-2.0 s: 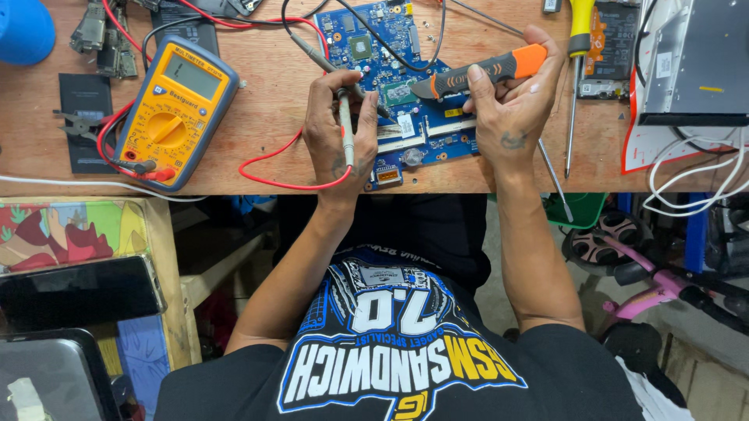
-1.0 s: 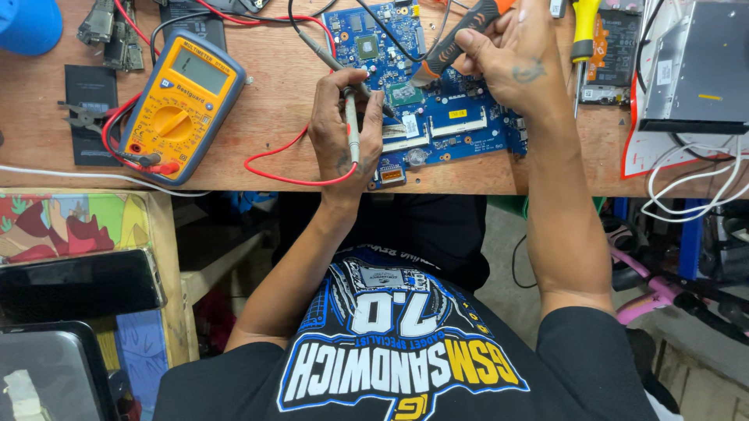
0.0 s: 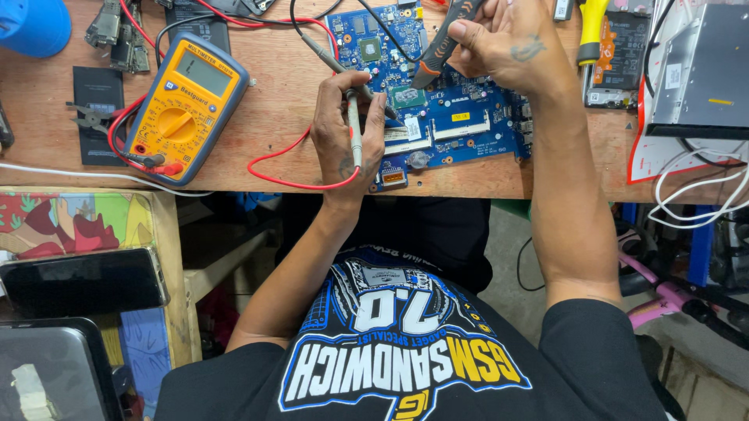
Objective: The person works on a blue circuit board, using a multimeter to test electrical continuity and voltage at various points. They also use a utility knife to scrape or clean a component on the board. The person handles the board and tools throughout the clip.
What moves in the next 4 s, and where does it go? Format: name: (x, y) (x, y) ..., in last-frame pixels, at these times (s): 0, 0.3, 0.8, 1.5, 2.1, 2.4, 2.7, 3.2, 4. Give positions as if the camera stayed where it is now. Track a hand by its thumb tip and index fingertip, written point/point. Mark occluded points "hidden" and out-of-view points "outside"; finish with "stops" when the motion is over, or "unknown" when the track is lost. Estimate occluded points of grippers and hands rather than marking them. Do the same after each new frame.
right hand: (454, 23)/(466, 27) (451, 23)/(461, 30) (456, 20)/(468, 27) (439, 24)/(453, 38) (441, 27)/(457, 27) (438, 28)/(451, 33) stops

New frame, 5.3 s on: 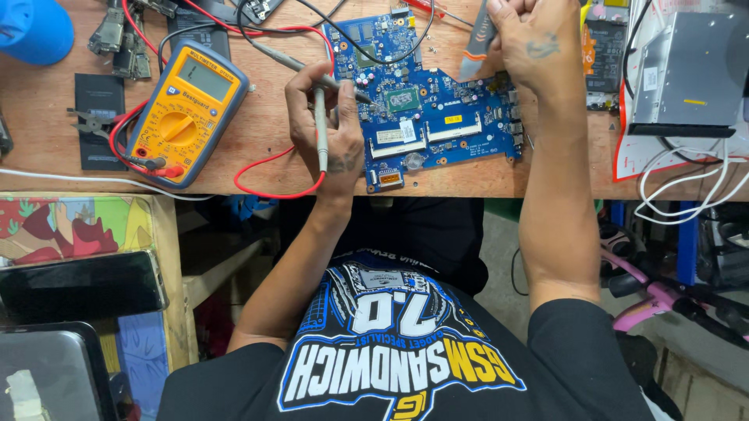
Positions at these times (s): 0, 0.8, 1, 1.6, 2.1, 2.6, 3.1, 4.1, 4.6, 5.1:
orange and black opener knife: (482, 29) (473, 18) (463, 17) (460, 7) (482, 2) (479, 6) (460, 9) stops
gray and red multimeter probe: (321, 129) (364, 5) outside outside outside (270, 50) (278, 118) (301, 125) (286, 116) (309, 115)
gray and black multimeter probe: (304, 69) outside outside outside outside outside outside outside (485, 43) (481, 71)
left hand: (349, 84)/(327, 66) outside outside outside outside (293, 36)/(295, 27) (283, 110)/(311, 115) (330, 121)/(321, 109) (323, 112)/(324, 103) (342, 109)/(343, 98)
right hand: (494, 1)/(499, 13) (473, 13)/outside (454, 21)/(459, 12) (412, 57)/(427, 17) (432, 40)/(447, 10) (439, 26)/outside (453, 40)/(450, 30) outside (463, 38)/(443, 28) (451, 69)/(443, 55)

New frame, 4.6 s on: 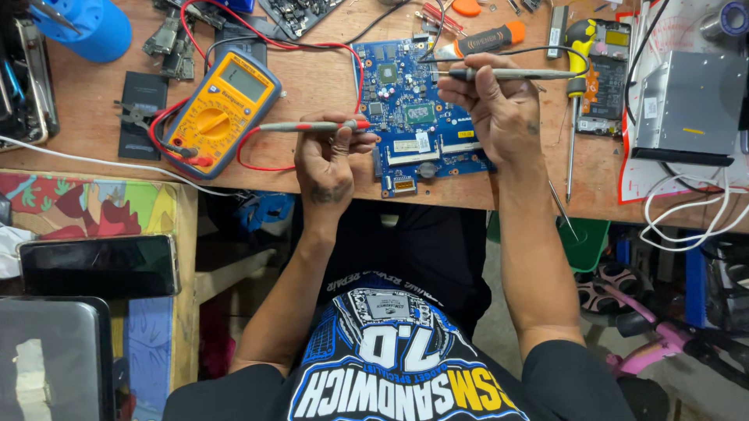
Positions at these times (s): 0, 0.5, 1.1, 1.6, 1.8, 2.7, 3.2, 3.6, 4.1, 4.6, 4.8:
gray and red multimeter probe: (314, 125) (337, 127) (348, 118) (335, 108) (336, 107) (351, 106) stops
gray and black multimeter probe: (510, 74) (504, 99) (464, 141) (544, 56) (517, 73) (516, 100) (505, 124) stops
left hand: (350, 125)/(350, 117) (368, 123)/(370, 113) (382, 118)/(379, 109) (372, 110)/(369, 102) (376, 105)/(370, 96) (390, 111)/(389, 101) (391, 114)/(386, 106) (391, 114)/(389, 105) (390, 111)/(387, 104) (392, 113)/(388, 105) (395, 115)/(391, 106)
right hand: (489, 67)/(470, 56) (475, 95)/(468, 81) (441, 118)/(437, 106) (514, 44)/(477, 41) (463, 67)/(457, 62) (459, 101)/(474, 98) (459, 117)/(476, 121) stops

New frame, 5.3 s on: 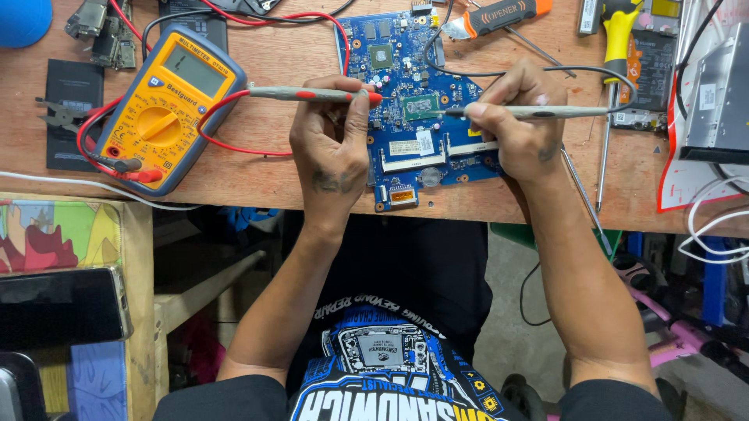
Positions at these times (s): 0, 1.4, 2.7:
gray and red multimeter probe: (315, 95) (330, 101) (342, 105)
gray and black multimeter probe: (532, 111) (485, 111) (476, 115)
left hand: (366, 95)/(362, 88) (367, 104)/(367, 103) (373, 106)/(370, 103)
right hand: (472, 100)/(492, 102) (422, 107)/(445, 109) (417, 111)/(441, 113)

